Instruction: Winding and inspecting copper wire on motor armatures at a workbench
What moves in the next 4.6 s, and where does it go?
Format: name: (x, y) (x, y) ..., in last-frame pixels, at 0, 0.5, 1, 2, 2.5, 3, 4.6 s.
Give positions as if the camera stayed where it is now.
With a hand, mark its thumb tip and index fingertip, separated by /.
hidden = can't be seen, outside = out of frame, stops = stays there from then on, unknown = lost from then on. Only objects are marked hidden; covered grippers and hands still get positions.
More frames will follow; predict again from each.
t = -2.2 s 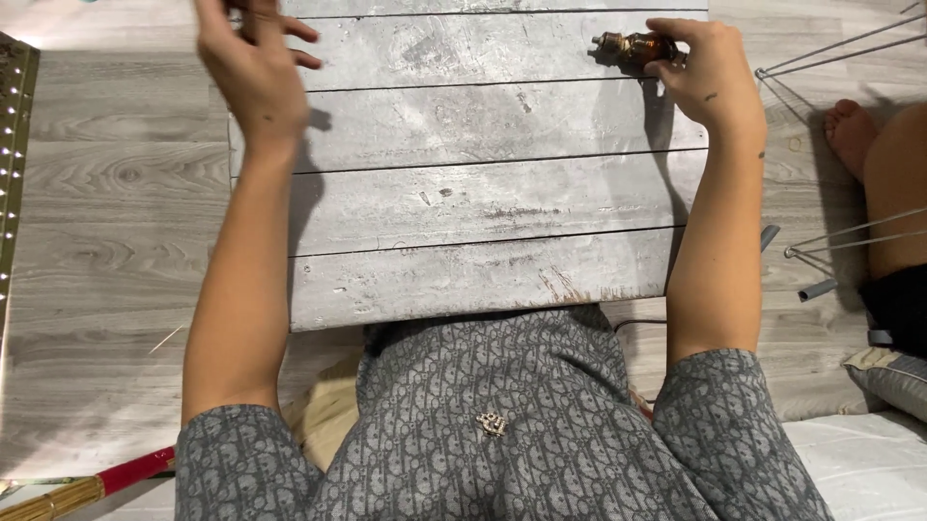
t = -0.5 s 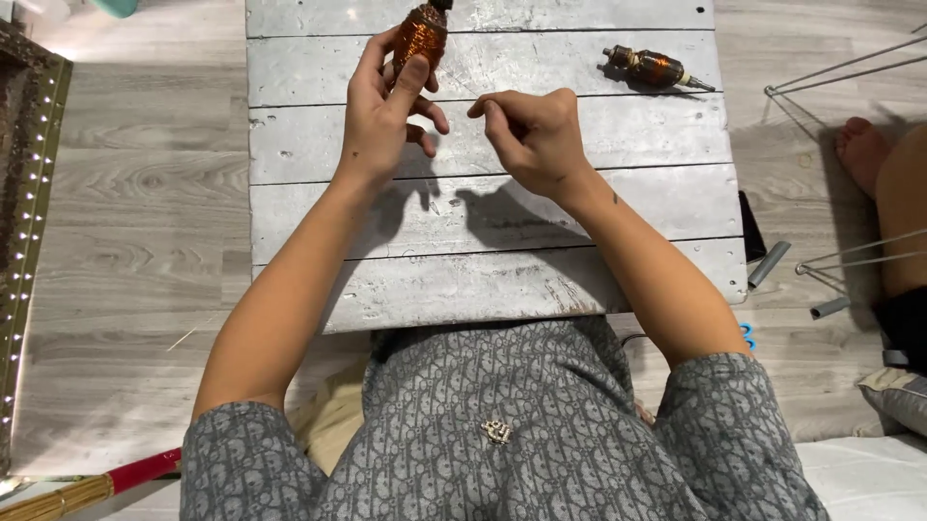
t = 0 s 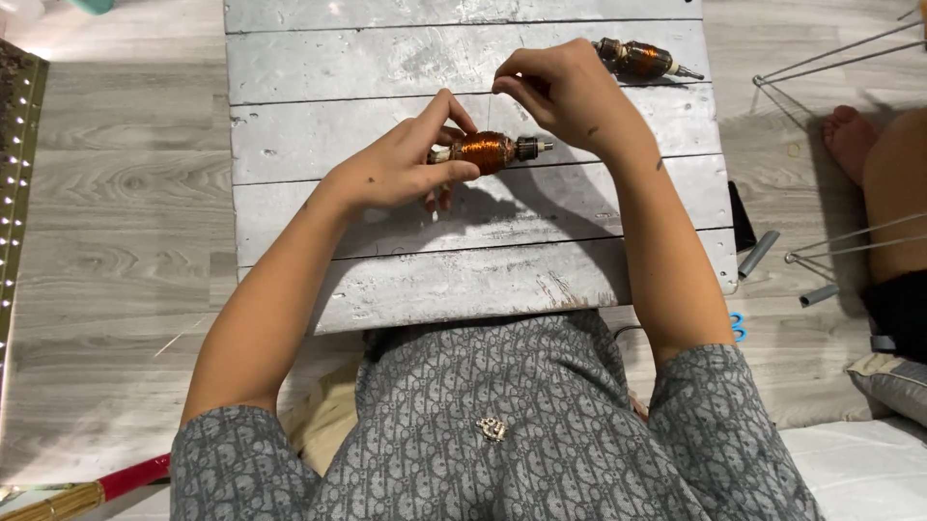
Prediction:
armature with thick bright copper winding: (482, 152) (421, 55) (456, 116) (453, 119) (462, 122) (448, 87) (462, 114)
left hand: (482, 167)/(465, 137) (436, 77)/(415, 33) (452, 140)/(464, 88) (448, 138)/(444, 101) (464, 136)/(455, 104) (459, 103)/(450, 61) (466, 135)/(463, 86)
right hand: (498, 83)/(502, 91) (466, 106)/(444, 82) (524, 91)/(493, 92) (501, 109)/(479, 115) (493, 92)/(496, 105) (472, 96)/(466, 94) (484, 104)/(475, 104)

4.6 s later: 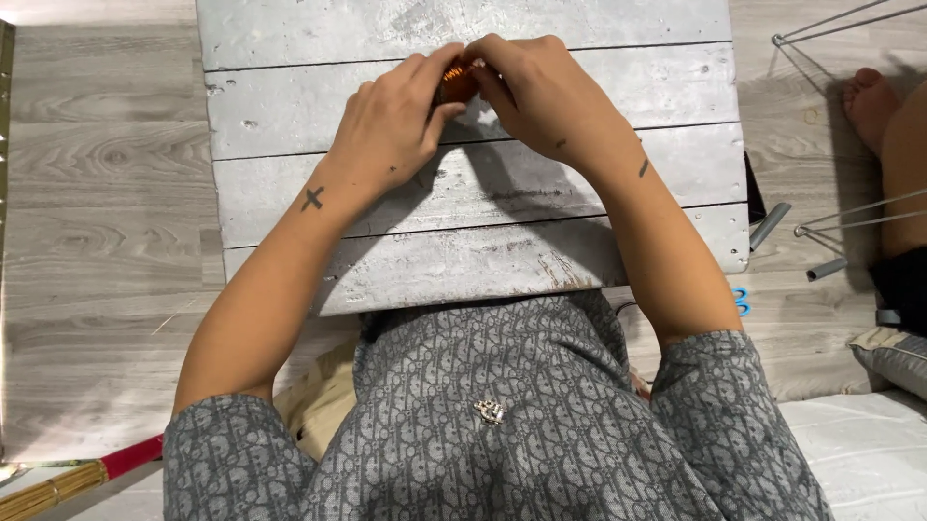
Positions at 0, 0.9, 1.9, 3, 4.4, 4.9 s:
armature with thick bright copper winding: (456, 80) hidden hidden outside (443, 58) (446, 59)
dark armature with thin copper winding: hidden (573, 155) (650, 14) (646, 22) stops
right hand: (480, 67)/(470, 68) (564, 181)/(568, 135) (640, 37)/(656, 7) outside (461, 62)/(476, 68) (492, 57)/(483, 62)

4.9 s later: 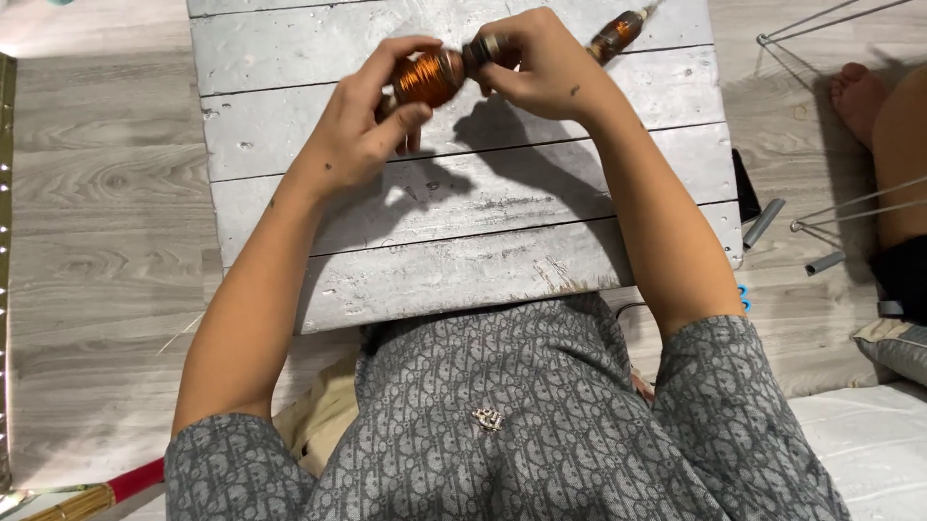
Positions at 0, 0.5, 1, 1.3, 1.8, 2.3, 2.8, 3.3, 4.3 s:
armature with thick bright copper winding: (429, 78) (470, 117) (412, 40) (431, 91) (463, 163) (423, 60) (435, 68) (425, 62) (379, 30)
dark armature with thin copper winding: (618, 32) (618, 32) (618, 32) (618, 32) (618, 32) (618, 32) hidden hidden (522, 172)
left hand: (435, 103)/(430, 40) (463, 138)/(460, 87) (412, 57)/(419, 39) (422, 111)/(441, 91) (457, 175)/(468, 159) (428, 81)/(426, 47) (435, 89)/(444, 48) (427, 70)/(440, 67) (386, 29)/(403, 40)
right hand: (476, 72)/(467, 77) (456, 92)/(495, 92) (452, 83)/(435, 85) (465, 100)/(484, 114) (458, 118)/(465, 124) (448, 100)/(424, 65) (456, 83)/(462, 89) (458, 87)/(467, 95) (486, 187)/(525, 122)

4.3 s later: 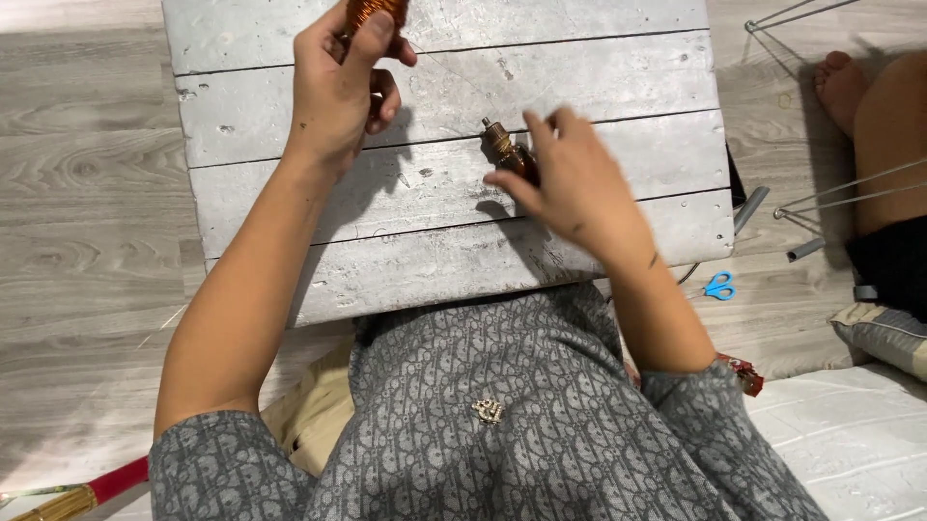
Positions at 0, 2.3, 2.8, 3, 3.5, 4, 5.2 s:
armature with thick bright copper winding: (377, 12) hidden hidden hidden outside outside (417, 9)
dark armature with thin copper winding: (520, 164) outside outside outside (699, 12) stops
right hand: (483, 179)/(522, 111) (633, 10)/outside (638, 14)/outside (636, 18)/outside (466, 67)/outside (498, 54)/(487, 84) (482, 82)/(465, 89)

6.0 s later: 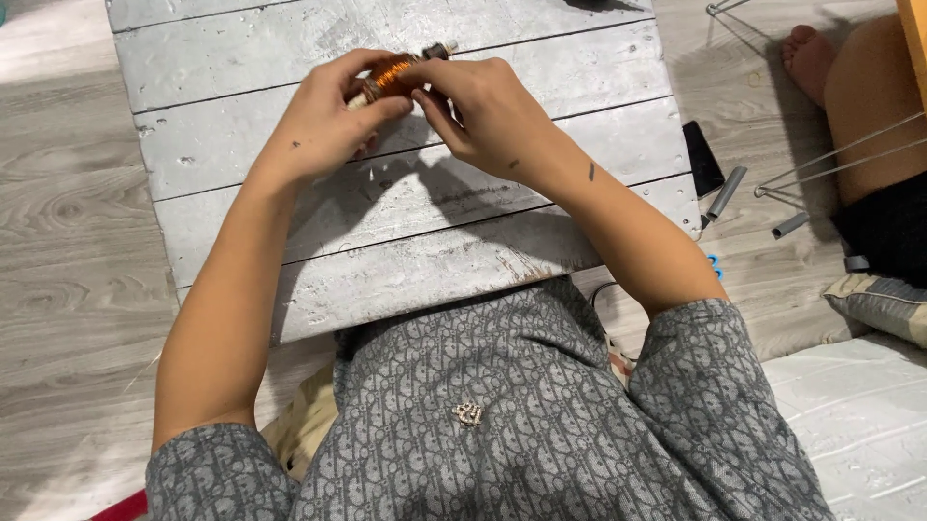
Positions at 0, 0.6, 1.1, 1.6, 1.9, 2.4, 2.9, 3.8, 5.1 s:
armature with thick bright copper winding: (392, 78) (385, 69) (334, 26) (272, 18) (272, 19) (304, 19) (188, 15) hidden (362, 31)
left hand: (406, 105)/(405, 67) (397, 88)/(397, 63) (353, 34)/(358, 33) outside/(274, 29) outside/(275, 27) (300, 6)/(320, 29) outside/(189, 5) outside/(144, 4) (382, 43)/(370, 5)
right hand: (415, 96)/(399, 81) (416, 104)/(409, 102) (463, 59)/(411, 32) (509, 4)/(498, 21) (471, 10)/(463, 4) (402, 75)/outside (405, 109)/(404, 93) (427, 67)/(426, 79) (391, 77)/(384, 76)

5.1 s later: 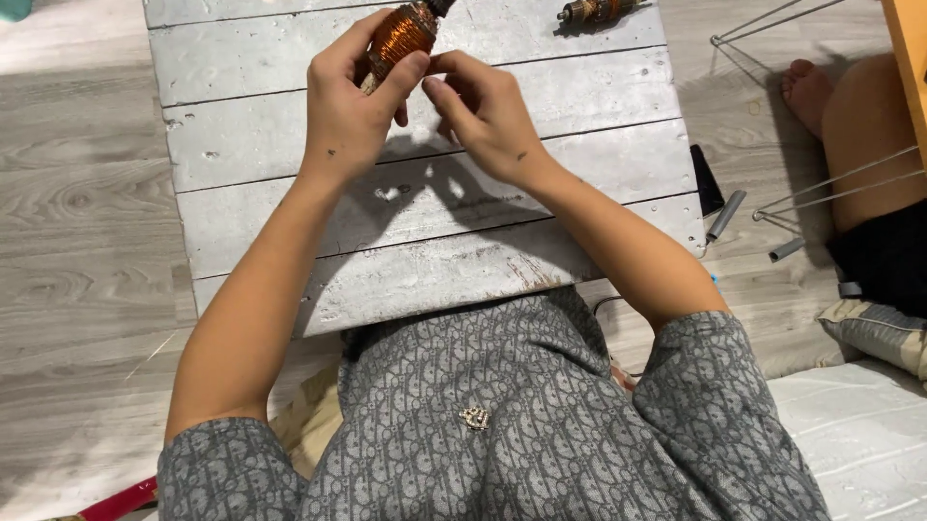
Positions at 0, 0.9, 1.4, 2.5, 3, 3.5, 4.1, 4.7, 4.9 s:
armature with thick bright copper winding: (401, 41) (420, 91) (406, 71) (426, 106) (410, 66) (388, 36) (377, 43) (416, 166) (428, 191)
left hand: (420, 53)/(410, 17) (425, 117)/(399, 84) (411, 87)/(383, 72) (433, 126)/(406, 98) (420, 82)/(406, 54) (396, 40)/(399, 51) (373, 51)/(388, 58) (409, 185)/(414, 168) (424, 206)/(421, 185)
right hand: (424, 85)/(417, 84) (438, 111)/(421, 97) (430, 109)/(435, 105) (444, 98)/(446, 98) (440, 95)/(439, 86) (444, 97)/(417, 49) (431, 107)/(404, 85) (428, 128)/(427, 127) (426, 134)/(434, 135)

